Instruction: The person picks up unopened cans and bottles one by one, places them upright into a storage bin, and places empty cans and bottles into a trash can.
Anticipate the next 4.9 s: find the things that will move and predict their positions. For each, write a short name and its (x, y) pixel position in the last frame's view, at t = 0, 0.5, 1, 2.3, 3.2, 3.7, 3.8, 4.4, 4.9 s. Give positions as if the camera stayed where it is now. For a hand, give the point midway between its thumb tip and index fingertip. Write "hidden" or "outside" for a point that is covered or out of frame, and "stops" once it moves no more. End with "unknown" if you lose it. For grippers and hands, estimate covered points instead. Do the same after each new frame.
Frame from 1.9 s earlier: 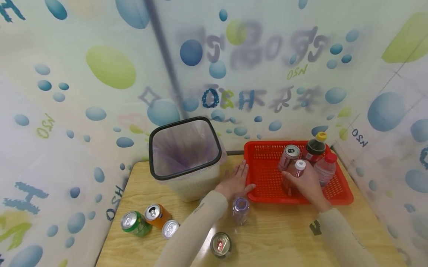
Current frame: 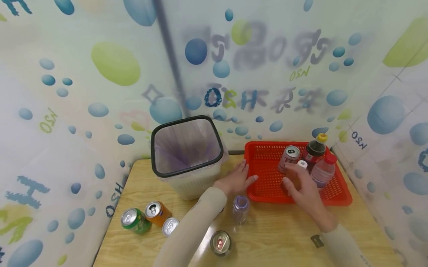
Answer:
clear purple-tinted plastic bottle: (241, 209) (241, 209) (241, 209) (241, 208) (241, 204) (218, 175) (208, 163) (180, 143) (179, 151)
left hand: (250, 171) (264, 166) (257, 169) (244, 202) (245, 205) (218, 173) (208, 162) (176, 137) (176, 144)
right hand: (281, 173) (280, 174) (280, 174) (270, 184) (269, 187) stops

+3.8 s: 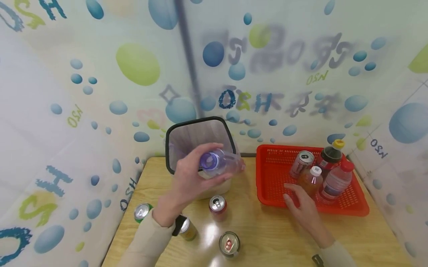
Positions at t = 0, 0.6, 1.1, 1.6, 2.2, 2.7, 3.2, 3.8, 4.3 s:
clear purple-tinted plastic bottle: (221, 163) (194, 143) (192, 151) (193, 154) hidden hidden hidden hidden hidden
left hand: (222, 162) (191, 137) (189, 143) (190, 150) (185, 144) (174, 161) (191, 191) (214, 204) (216, 202)
right hand: (281, 191) (281, 191) (281, 192) (280, 192) (273, 184) (240, 154) (224, 136) (222, 138) (221, 139)

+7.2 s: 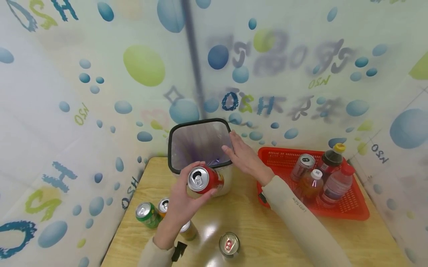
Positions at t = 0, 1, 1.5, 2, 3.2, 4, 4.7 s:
red soda can: (205, 179) (203, 136) (201, 133) (202, 143) (214, 163) stops
left hand: (206, 177) (203, 130) (200, 126) (199, 136) (200, 146) (190, 142) (161, 157)

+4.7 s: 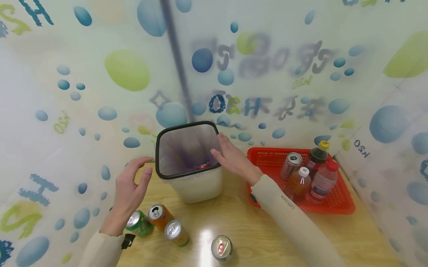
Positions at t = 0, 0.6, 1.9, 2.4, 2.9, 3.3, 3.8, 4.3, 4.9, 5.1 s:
orange soda can: (160, 217) (160, 217) (160, 217) (160, 216) (162, 214) (163, 214) (161, 211) (148, 206) (140, 190) (145, 180)
left hand: (147, 163) (141, 189) (158, 204) (157, 205) (160, 204) (162, 206) (158, 203) (144, 199) (134, 182) (137, 174)

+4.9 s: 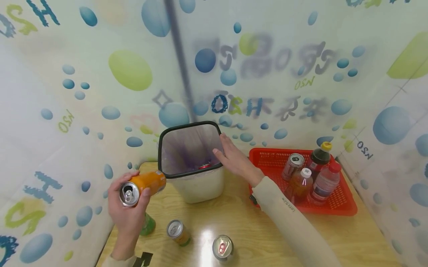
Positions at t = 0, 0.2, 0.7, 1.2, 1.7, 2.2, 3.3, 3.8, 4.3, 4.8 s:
orange soda can: (143, 188) (148, 179) (157, 159) (174, 144) (181, 144) (179, 152) (186, 168) stops
left hand: (136, 180) (140, 172) (151, 154) (173, 136) (180, 134) (182, 145) (181, 143) (177, 144) (172, 149) (168, 156)

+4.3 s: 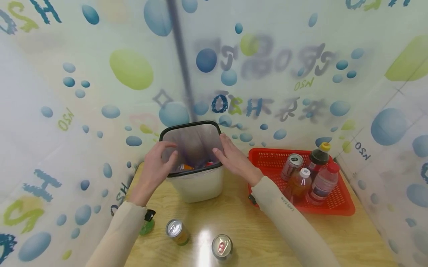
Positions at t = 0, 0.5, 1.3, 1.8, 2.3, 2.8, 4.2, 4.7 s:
left hand: (172, 149) (168, 155) (164, 162) (165, 167) (162, 175) (165, 193) (188, 204) (190, 205)

